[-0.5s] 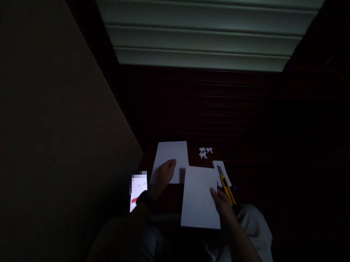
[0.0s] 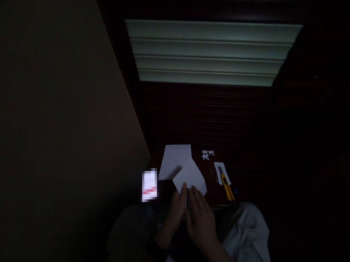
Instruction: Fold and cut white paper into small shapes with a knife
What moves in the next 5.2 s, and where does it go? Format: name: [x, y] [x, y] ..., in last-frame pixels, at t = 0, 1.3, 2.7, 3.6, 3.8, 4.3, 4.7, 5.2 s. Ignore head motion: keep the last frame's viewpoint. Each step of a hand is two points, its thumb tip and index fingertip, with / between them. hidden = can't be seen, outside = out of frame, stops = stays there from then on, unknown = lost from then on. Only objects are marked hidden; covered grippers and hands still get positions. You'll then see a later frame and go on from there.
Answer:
white paper sheet: [190, 180] [197, 200] [197, 202] [198, 203] [198, 204] stops
left hand: [186, 185]/[188, 182] [177, 181]/[178, 182] [176, 182]/[178, 185] stops
right hand: [191, 210]/[192, 190] [208, 191]/[205, 194] [206, 195]/[205, 198] [206, 195]/[204, 196] [206, 194]/[204, 196] [206, 194]/[204, 195] [208, 194]/[204, 194] [209, 194]/[204, 194]

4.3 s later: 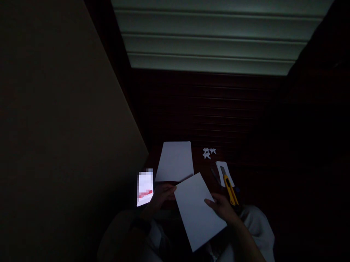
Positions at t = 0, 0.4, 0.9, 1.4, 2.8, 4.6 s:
white paper sheet: [200, 211] [200, 213] [201, 213] [201, 214] [203, 217] [194, 203]
left hand: [176, 187]/[177, 189] [176, 188]/[176, 191] [176, 188]/[178, 191] [176, 189]/[178, 189] [176, 192]/[178, 192] [188, 192]/[188, 191]
right hand: [207, 200]/[205, 200] [210, 200]/[205, 199] [211, 200]/[206, 199] [211, 201]/[205, 194] [211, 203]/[206, 198] [210, 207]/[203, 199]

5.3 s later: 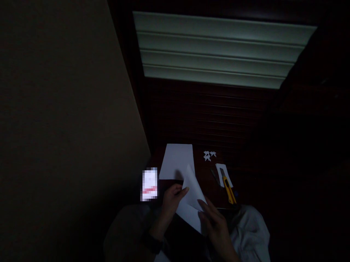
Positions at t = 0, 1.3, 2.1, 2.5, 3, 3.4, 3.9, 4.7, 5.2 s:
white paper sheet: [192, 200] [199, 215] [199, 217] [200, 214] [200, 215] [200, 218] [200, 218] [198, 220] [198, 221]
left hand: [188, 189]/[185, 191] [196, 199]/[196, 190] [195, 200]/[195, 192] [193, 200]/[194, 192] [197, 190]/[200, 179] [197, 194]/[199, 183] [196, 196]/[199, 185] [194, 200]/[197, 189] [193, 202]/[196, 191]
right hand: [203, 217]/[201, 202] [209, 192]/[207, 183] [210, 183]/[207, 184] [209, 183]/[206, 183] [202, 187]/[200, 186] [203, 186]/[200, 187] [203, 187]/[201, 189] [204, 183]/[204, 183] [204, 182]/[204, 184]

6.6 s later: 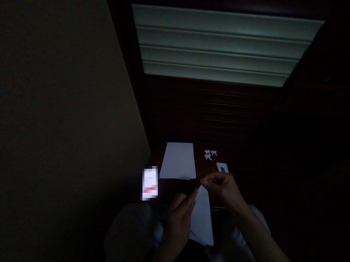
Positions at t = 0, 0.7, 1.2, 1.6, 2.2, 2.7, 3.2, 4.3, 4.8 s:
right hand: [203, 181]/[204, 183] [202, 181]/[205, 183] [204, 179]/[206, 182] [202, 181]/[204, 181] [199, 185]/[200, 188] [199, 183]/[201, 189] [200, 182]/[204, 190] [199, 184]/[198, 190] [199, 185]/[201, 195]

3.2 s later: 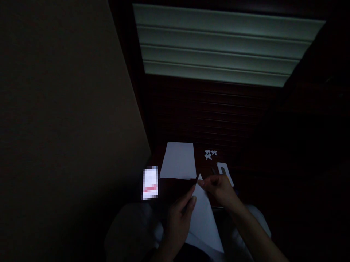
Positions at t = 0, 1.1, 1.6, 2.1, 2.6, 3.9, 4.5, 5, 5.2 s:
left hand: [194, 200]/[195, 187] [191, 200]/[192, 189] [191, 199]/[191, 188] [191, 198]/[191, 188] [190, 200]/[191, 189] [189, 199]/[189, 188] [192, 183]/[194, 188] [193, 182]/[196, 185] [194, 186]/[196, 191]
right hand: [200, 182]/[204, 190] [200, 184]/[199, 190] [199, 185]/[201, 194] [200, 188]/[203, 198] [201, 185]/[203, 194] [202, 190]/[203, 199] [199, 198]/[204, 209] stops

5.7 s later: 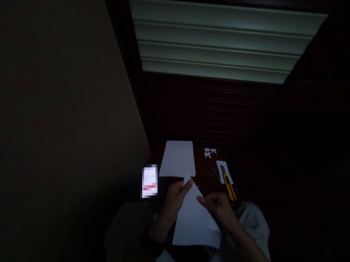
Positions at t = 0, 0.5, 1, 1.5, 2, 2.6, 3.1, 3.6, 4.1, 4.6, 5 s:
white paper sheet: [194, 218] [189, 209] [193, 208] [191, 210] [194, 199] [202, 207] [203, 212] [203, 212] [203, 218] [199, 186] [200, 194]
left hand: [192, 181]/[196, 186] [186, 174]/[190, 178] [185, 176]/[189, 181] [182, 173]/[186, 175] [186, 176]/[191, 176] [198, 201]/[203, 200] [193, 209]/[198, 215] [185, 200]/[187, 196] [194, 207]/[190, 215] [192, 192]/[194, 192] [186, 182]/[188, 184]
right hand: [201, 198]/[205, 209] [205, 204]/[209, 215] [215, 193]/[212, 191] [207, 200]/[204, 205] [211, 196]/[209, 183] [214, 203]/[208, 205] [218, 206]/[215, 211] [220, 205]/[220, 212] [226, 198]/[225, 204] [209, 191]/[205, 190] [207, 193]/[207, 197]

